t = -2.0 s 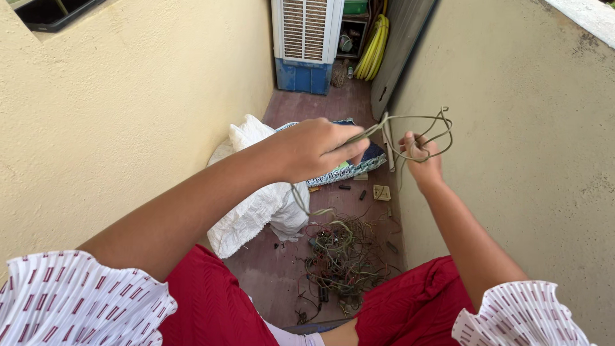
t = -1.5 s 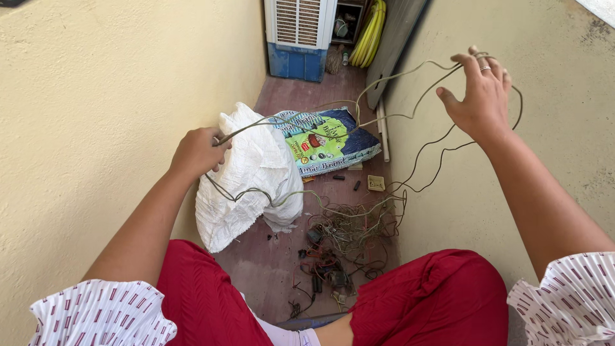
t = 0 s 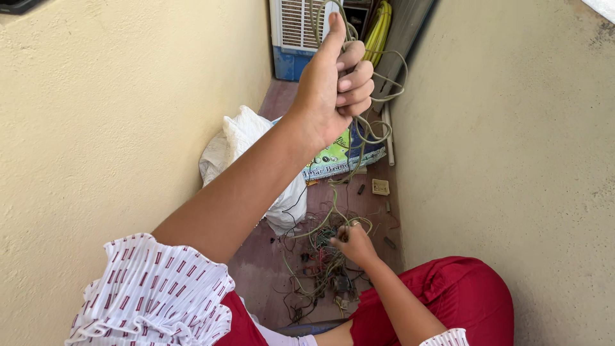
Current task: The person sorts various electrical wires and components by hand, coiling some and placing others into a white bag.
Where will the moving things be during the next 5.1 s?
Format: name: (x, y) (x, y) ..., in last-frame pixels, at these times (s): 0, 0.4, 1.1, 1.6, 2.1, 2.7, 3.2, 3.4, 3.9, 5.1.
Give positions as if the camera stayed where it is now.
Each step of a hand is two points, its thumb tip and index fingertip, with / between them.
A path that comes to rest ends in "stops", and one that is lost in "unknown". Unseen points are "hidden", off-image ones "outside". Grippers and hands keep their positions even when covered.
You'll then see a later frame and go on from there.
long olive-green wire: (363, 106) (252, 100) (332, 163) (296, 124) (258, 89) (346, 206) (311, 178) (306, 188) (230, 144) (295, 172)
left hand: (329, 12)/(333, 69) outside/(172, 31) (344, 139)/(333, 141) (296, 56)/(293, 88) outside (339, 171)/(348, 165) (321, 117)/(328, 128) (322, 125)/(329, 146) (199, 62)/(217, 82) (309, 113)/(311, 129)
right hand: (333, 244)/(342, 241) (391, 215)/(403, 197) (354, 223)/(361, 183) (355, 221)/(364, 198) (345, 228)/(354, 239) (347, 150)/(350, 146) (367, 178)/(374, 177) (380, 188)/(385, 175) (366, 203)/(373, 187) (403, 183)/(399, 179)

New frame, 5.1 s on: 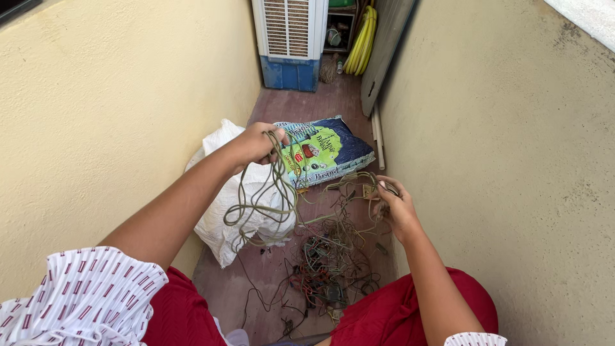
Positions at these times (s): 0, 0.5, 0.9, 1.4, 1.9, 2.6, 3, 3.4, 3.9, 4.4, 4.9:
long olive-green wire: (269, 187) (166, 166) (145, 115) (155, 108) (166, 99) (126, 107) (255, 196) (278, 232) (334, 220) (298, 229) (244, 253)
left hand: (277, 129)/(280, 143) (123, 138)/(127, 150) (65, 89)/(69, 91) unknown
right hand: (381, 191)/(378, 186) (452, 210)/(440, 207) (433, 200)/(429, 199) (354, 218)/(353, 205) (266, 247)/(273, 251) (428, 225)/(433, 230) (405, 184)/(402, 178) (411, 182)/(413, 180) (381, 185)/(383, 185) (380, 208)/(383, 206) (341, 231)/(348, 248)

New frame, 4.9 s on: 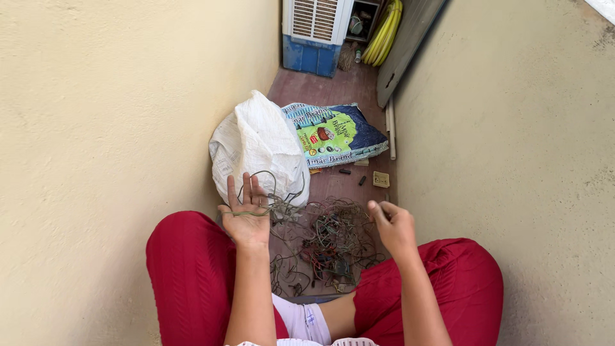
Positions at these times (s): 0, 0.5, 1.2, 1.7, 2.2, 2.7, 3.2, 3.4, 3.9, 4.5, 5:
long olive-green wire: (279, 210) (451, 212) (407, 198) (442, 191) (350, 195) (388, 189) (334, 186) (341, 203) (311, 210) (277, 214) (394, 192)
left hand: (217, 206)/(233, 180) (213, 207)/(230, 208) (328, 222)/(329, 241) (240, 203)/(253, 203) (321, 195)/(328, 193) (254, 225)/(260, 220) (288, 203)/(275, 196) (319, 214)/(290, 190) (291, 210)/(292, 209) (252, 214)/(266, 207) (243, 231)/(251, 229)
right hand: (373, 199)/(376, 216) outside/(577, 197) (498, 161)/(471, 164) (509, 171)/(485, 169) (398, 174)/(383, 177) (477, 199)/(459, 196) (429, 187)/(415, 182) (402, 190)/(389, 189) (365, 210)/(361, 220) (410, 204)/(395, 214) (521, 213)/(487, 222)

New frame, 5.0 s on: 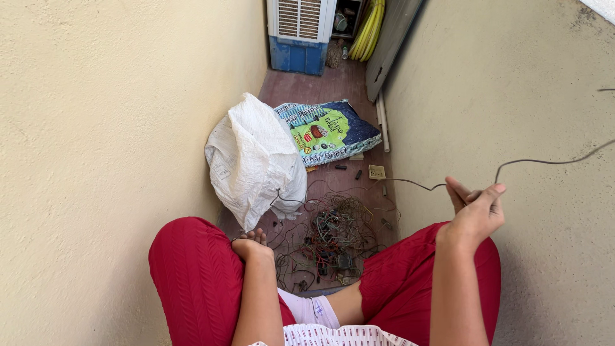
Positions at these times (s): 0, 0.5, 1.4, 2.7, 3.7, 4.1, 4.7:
long olive-green wire: (384, 181) (316, 205) (313, 201) (301, 213) (272, 219) (271, 214) (325, 237)
left hand: (237, 235)/(246, 232) (311, 207)/(301, 192) (304, 206)/(315, 219) (300, 205)/(291, 192) (244, 202)/(258, 194) (277, 201)/(273, 194) (329, 224)/(343, 239)
right hand: (506, 189)/(475, 200) (352, 193)/(345, 217) (356, 176)/(363, 174) (329, 220)/(324, 221) (303, 254)/(306, 250) (302, 248)/(303, 242) (338, 194)/(347, 205)

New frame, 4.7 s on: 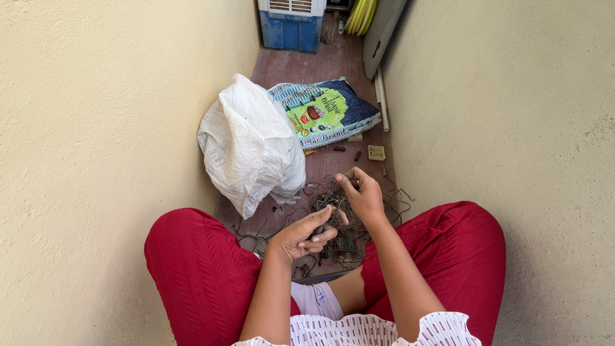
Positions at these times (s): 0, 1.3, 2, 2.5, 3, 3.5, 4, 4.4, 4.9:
long olive-green wire: (325, 221) (335, 205) (295, 210) (245, 196) (282, 191) (318, 209) (282, 200) (258, 195) (301, 194)
left hand: (329, 208)/(344, 223) (332, 202)/(341, 222) (292, 187)/(290, 156) (264, 194)/(227, 155) (297, 185)/(290, 161) (330, 207)/(329, 214) (272, 187)/(291, 174) (274, 181)/(239, 159) (326, 193)/(320, 169)
right hand: (338, 176)/(347, 187) (356, 167)/(365, 169) (325, 215)/(322, 207) (315, 230)/(329, 229) (320, 197)/(324, 192) (363, 166)/(359, 161) (325, 202)/(334, 204) (315, 213)/(314, 206) (344, 187)/(348, 185)

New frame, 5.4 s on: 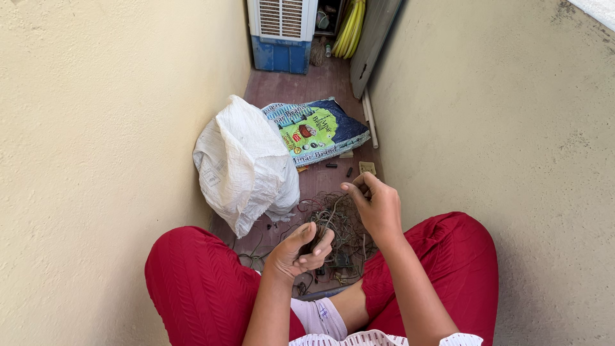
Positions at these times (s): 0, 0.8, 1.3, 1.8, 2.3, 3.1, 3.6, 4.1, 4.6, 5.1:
long olive-green wire: (317, 234) (260, 215) (292, 218) (322, 226) (286, 151) (323, 198) (326, 212) (315, 209) (319, 197) (316, 194)
left hand: (308, 221)/(312, 251) (271, 212)/(245, 178) (306, 212)/(298, 185) (327, 221)/(351, 239) (290, 124)/(291, 112) (335, 177)/(341, 214) (325, 168)/(325, 226) (319, 179)/(305, 209) (320, 168)/(309, 173) (312, 180)/(308, 172)
right hand: (343, 186)/(357, 190) (327, 219)/(320, 217) (311, 221)/(315, 237) (360, 183)/(364, 186) (313, 189)/(306, 199) (339, 184)/(341, 188) (338, 185)/(324, 194) (325, 188)/(319, 201) (330, 183)/(325, 191) (323, 185)/(322, 191)

